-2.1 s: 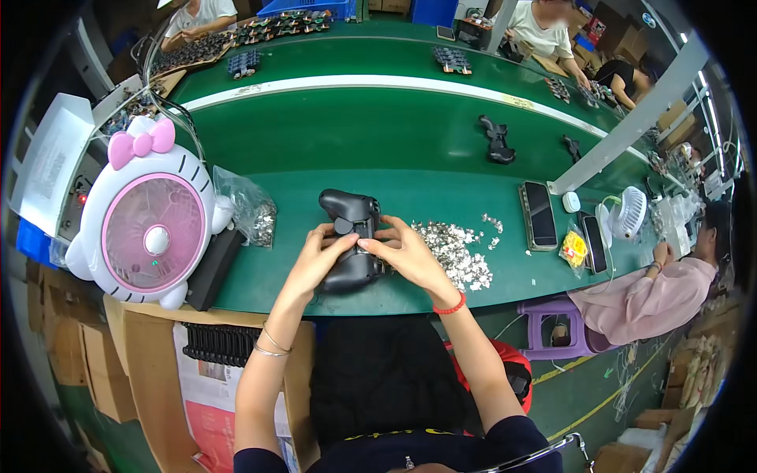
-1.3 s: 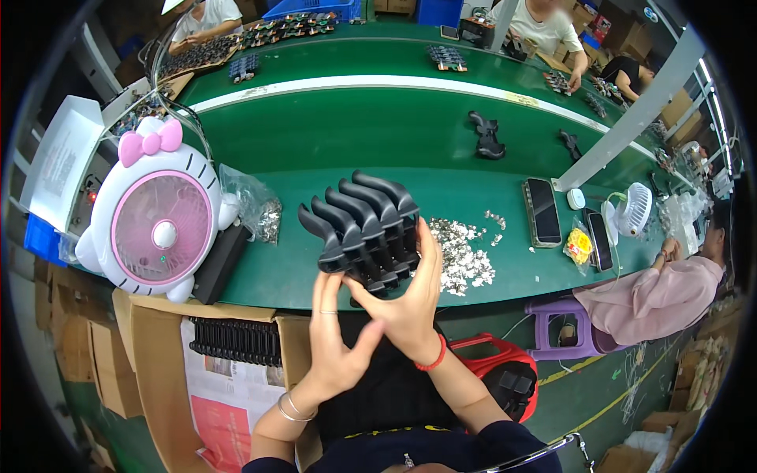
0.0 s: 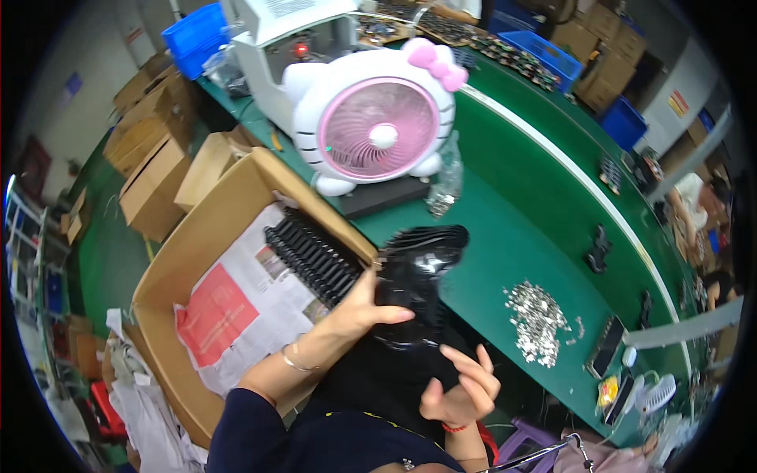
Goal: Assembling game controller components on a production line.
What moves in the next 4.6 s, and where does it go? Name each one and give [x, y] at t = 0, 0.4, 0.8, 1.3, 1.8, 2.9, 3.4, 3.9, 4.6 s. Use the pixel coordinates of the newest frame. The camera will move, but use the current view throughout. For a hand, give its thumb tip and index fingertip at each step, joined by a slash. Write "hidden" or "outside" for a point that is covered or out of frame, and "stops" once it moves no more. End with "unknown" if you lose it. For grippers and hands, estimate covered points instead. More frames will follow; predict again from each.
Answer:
stack of black controller shells: [414, 281] [232, 229] [257, 207] [249, 208] [319, 320] [314, 325] [433, 329] stops
black controller shell: [598, 248] [598, 248] [598, 248] [598, 248] [598, 248] [598, 248] [598, 248] [537, 191] [495, 305]
left hand: [411, 318]/[402, 249] [243, 257]/[213, 210] [265, 229]/[249, 185] [254, 233]/[233, 193] [326, 350]/[301, 304] [300, 337]/[295, 311] [473, 254]/[476, 245] [541, 195]/[528, 187] [476, 325]/[488, 305]
right hand: [428, 381]/[461, 374] [442, 357]/[462, 343] [435, 345]/[442, 334] [432, 341]/[435, 331] [429, 335]/[428, 329] [513, 304]/[515, 299] [465, 334]/[482, 319] [464, 338]/[471, 332] [496, 338]/[501, 327]

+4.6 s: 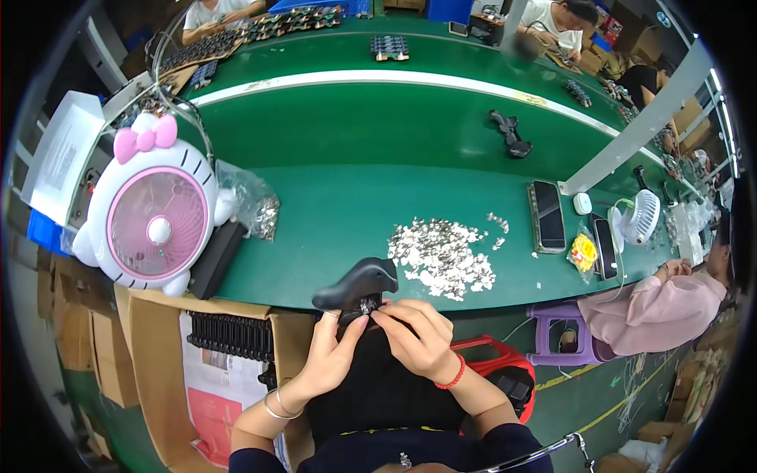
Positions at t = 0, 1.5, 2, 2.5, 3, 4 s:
black controller shell: [357, 293] [339, 233] stops
black controller shell: [510, 134] [510, 134] [510, 134] [472, 126] [479, 123] [358, 304]
left hand: [363, 318]/[361, 290] [341, 254]/[319, 221] [459, 148]/[433, 136] [450, 139]/[441, 132] [468, 153]/[460, 132] [366, 328]/[367, 294]
right hand: [389, 318]/[380, 310] [386, 308]/[389, 281] [380, 311]/[390, 273] [378, 317]/[383, 295] [393, 321]/[387, 313] [402, 328]/[396, 321]

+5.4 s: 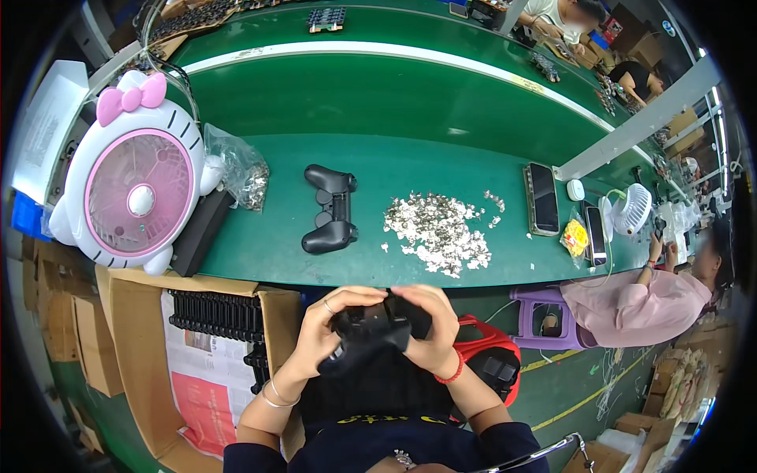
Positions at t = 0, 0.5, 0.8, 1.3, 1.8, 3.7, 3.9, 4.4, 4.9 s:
black controller shell: [332, 209] [336, 204] [337, 202] [367, 257] [334, 330] hidden hidden hidden hidden
black controller shell: [373, 330] [321, 212] [334, 196] [367, 261] [284, 355] hidden hidden hidden hidden
black controller shell: hidden hidden hidden hidden hidden [217, 371] [237, 368] [242, 374] [147, 355]
left hand: [372, 327]/[378, 304] [349, 243]/[292, 185] [364, 229]/[322, 188] [380, 305]/[349, 238] [331, 374]/[296, 321] [189, 339]/[182, 338] [268, 365]/[257, 362] [278, 373]/[264, 364] [191, 358]/[171, 354]
right hand: [393, 316]/[397, 301] [356, 289]/[365, 248] [386, 284]/[386, 265] [385, 293]/[386, 254] [342, 343]/[336, 314] [310, 347]/[305, 341] [305, 354]/[299, 351] [307, 352]/[303, 348] [310, 347]/[306, 344]

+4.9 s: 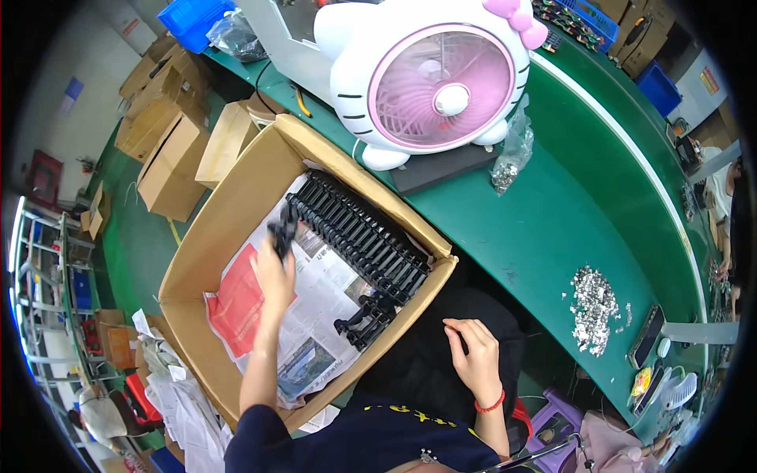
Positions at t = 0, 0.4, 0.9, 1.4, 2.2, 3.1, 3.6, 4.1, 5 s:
black controller shell: [284, 231] [290, 178] [299, 175] [302, 177] [283, 183] [289, 184] stops
left hand: [290, 252]/[274, 235] [286, 193]/[279, 174] [299, 186]/[285, 176] [306, 186]/[292, 173] [286, 192]/[274, 201] [289, 187]/[277, 192] [330, 224]/[310, 233] [358, 249]/[336, 252] [373, 343]/[356, 319]

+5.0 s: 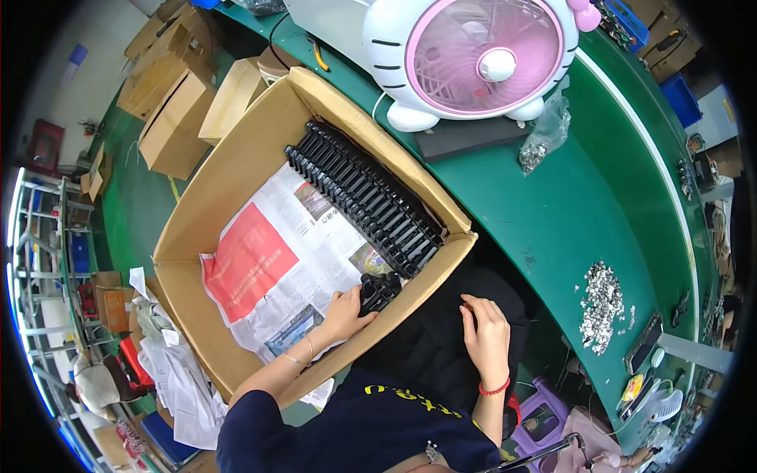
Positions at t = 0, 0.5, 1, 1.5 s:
left hand: [375, 315]/[360, 287] [360, 301]/[358, 289] [374, 302]/[364, 289] [368, 303]/[360, 285]
right hand: [466, 308]/[468, 300] [466, 310]/[467, 301] [464, 310]/[466, 301] [622, 413]/[631, 319]

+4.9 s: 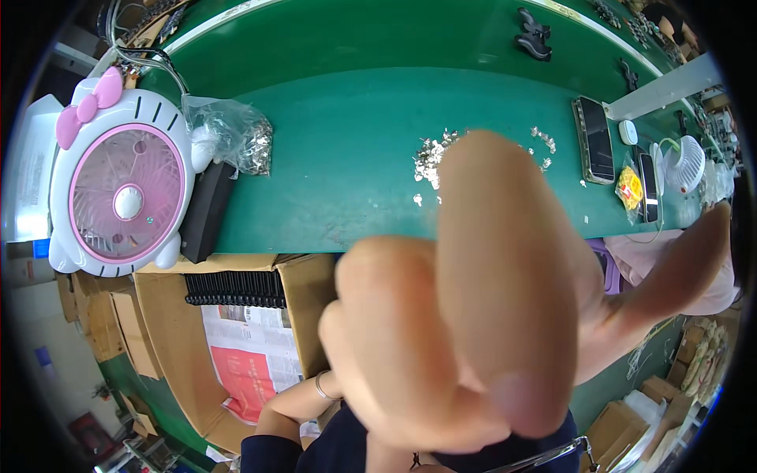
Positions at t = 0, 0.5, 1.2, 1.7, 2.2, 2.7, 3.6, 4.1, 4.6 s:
black controller shell: [533, 34] [533, 34] [533, 34] [533, 34] [533, 34] [533, 34] [533, 34] [533, 34] outside
left hand: [430, 346]/[433, 327] [426, 339]/[430, 320] [426, 335]/[431, 319] [416, 338]/[421, 316] [427, 322]/[429, 304] [400, 345]/[414, 344] [429, 286]/[442, 279] [442, 59]/[437, 29] [435, 44]/[404, 17]
right hand: [670, 335]/[691, 322] [633, 261]/[611, 176] [615, 217]/[372, 87] [708, 236]/[702, 228] [652, 146]/[344, 78] [396, 236]/[382, 229] [428, 206]/[421, 197] [410, 261]/[414, 231] [431, 243]/[435, 241]

